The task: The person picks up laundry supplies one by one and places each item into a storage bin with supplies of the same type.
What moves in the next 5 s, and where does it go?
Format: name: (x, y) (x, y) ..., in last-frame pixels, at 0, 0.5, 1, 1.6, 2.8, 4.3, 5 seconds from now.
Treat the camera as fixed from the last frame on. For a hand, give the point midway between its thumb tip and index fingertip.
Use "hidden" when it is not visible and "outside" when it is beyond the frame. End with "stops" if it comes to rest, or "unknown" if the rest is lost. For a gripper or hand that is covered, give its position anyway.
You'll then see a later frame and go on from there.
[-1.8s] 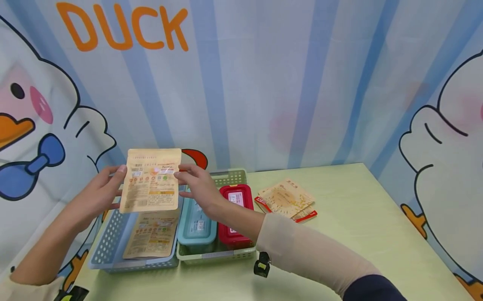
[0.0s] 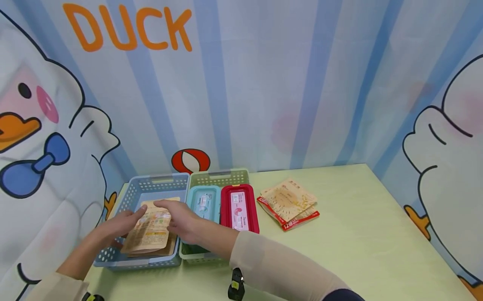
left hand: (148, 205) (151, 211) (151, 211) (153, 202) (186, 184) (224, 172) (262, 164)
right hand: (161, 199) (155, 204) (154, 207) (163, 198) (202, 194) (255, 176) (282, 163)

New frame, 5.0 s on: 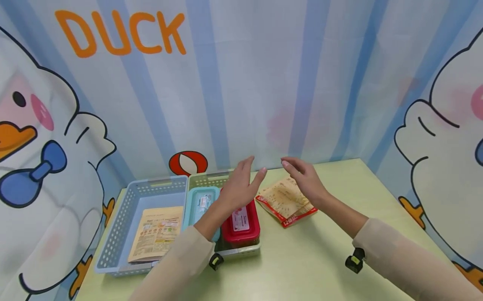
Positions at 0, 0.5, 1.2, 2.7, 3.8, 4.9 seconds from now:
beige laundry product packet with red strip: (285, 196) (285, 196) (288, 194) (289, 193) (287, 177) (284, 169)
left hand: (259, 163) (269, 160) (274, 170) (275, 180) (268, 166) (270, 160)
right hand: (279, 161) (293, 161) (301, 186) (297, 194) (301, 178) (300, 169)

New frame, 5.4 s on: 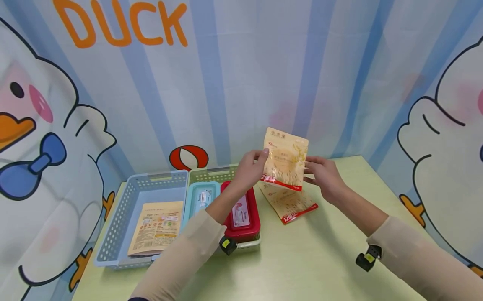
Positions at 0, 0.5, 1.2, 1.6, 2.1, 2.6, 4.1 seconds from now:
beige laundry product packet with red strip: (285, 159) (280, 153) (269, 156) (264, 158) (255, 159) (245, 162) (205, 162)
left hand: (265, 152) (258, 147) (249, 150) (245, 154) (236, 156) (227, 161) (189, 154)
right hand: (299, 159) (295, 154) (290, 152) (287, 153) (280, 153) (269, 156) (230, 158)

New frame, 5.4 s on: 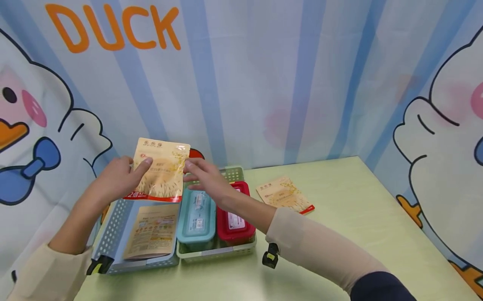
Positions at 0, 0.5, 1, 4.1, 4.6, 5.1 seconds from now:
beige laundry product packet with red strip: (158, 171) (152, 180) (150, 200) (148, 225) stops
left hand: (149, 161) (147, 176) (146, 189) unknown
right hand: (189, 162) (182, 169) (175, 184) (160, 205) (173, 189) (182, 179)

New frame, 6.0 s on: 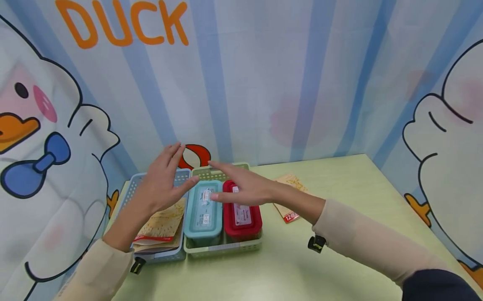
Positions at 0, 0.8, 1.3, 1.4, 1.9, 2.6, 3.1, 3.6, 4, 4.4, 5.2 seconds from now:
left hand: (195, 160) (215, 171) (221, 171) (222, 171) (232, 169) (269, 170) (287, 178) (283, 190) (277, 193) stops
right hand: (213, 177) (245, 170) (259, 162) (261, 162) (266, 158) (282, 152) (291, 154) (294, 165) (293, 174) (295, 178) (296, 181)

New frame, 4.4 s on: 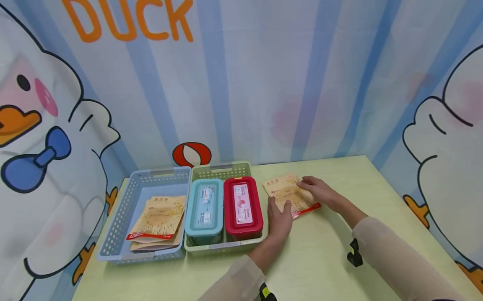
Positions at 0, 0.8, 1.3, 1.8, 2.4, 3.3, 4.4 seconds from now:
beige laundry product packet with red strip: (291, 195) (288, 194) (288, 194) (289, 194) (301, 182) (294, 164) (281, 155)
left hand: (277, 195) (276, 195) (276, 196) (278, 193) (287, 181) (279, 160) (255, 151)
right hand: (295, 178) (297, 181) (294, 183) (296, 175) (304, 164) (303, 151) (295, 144)

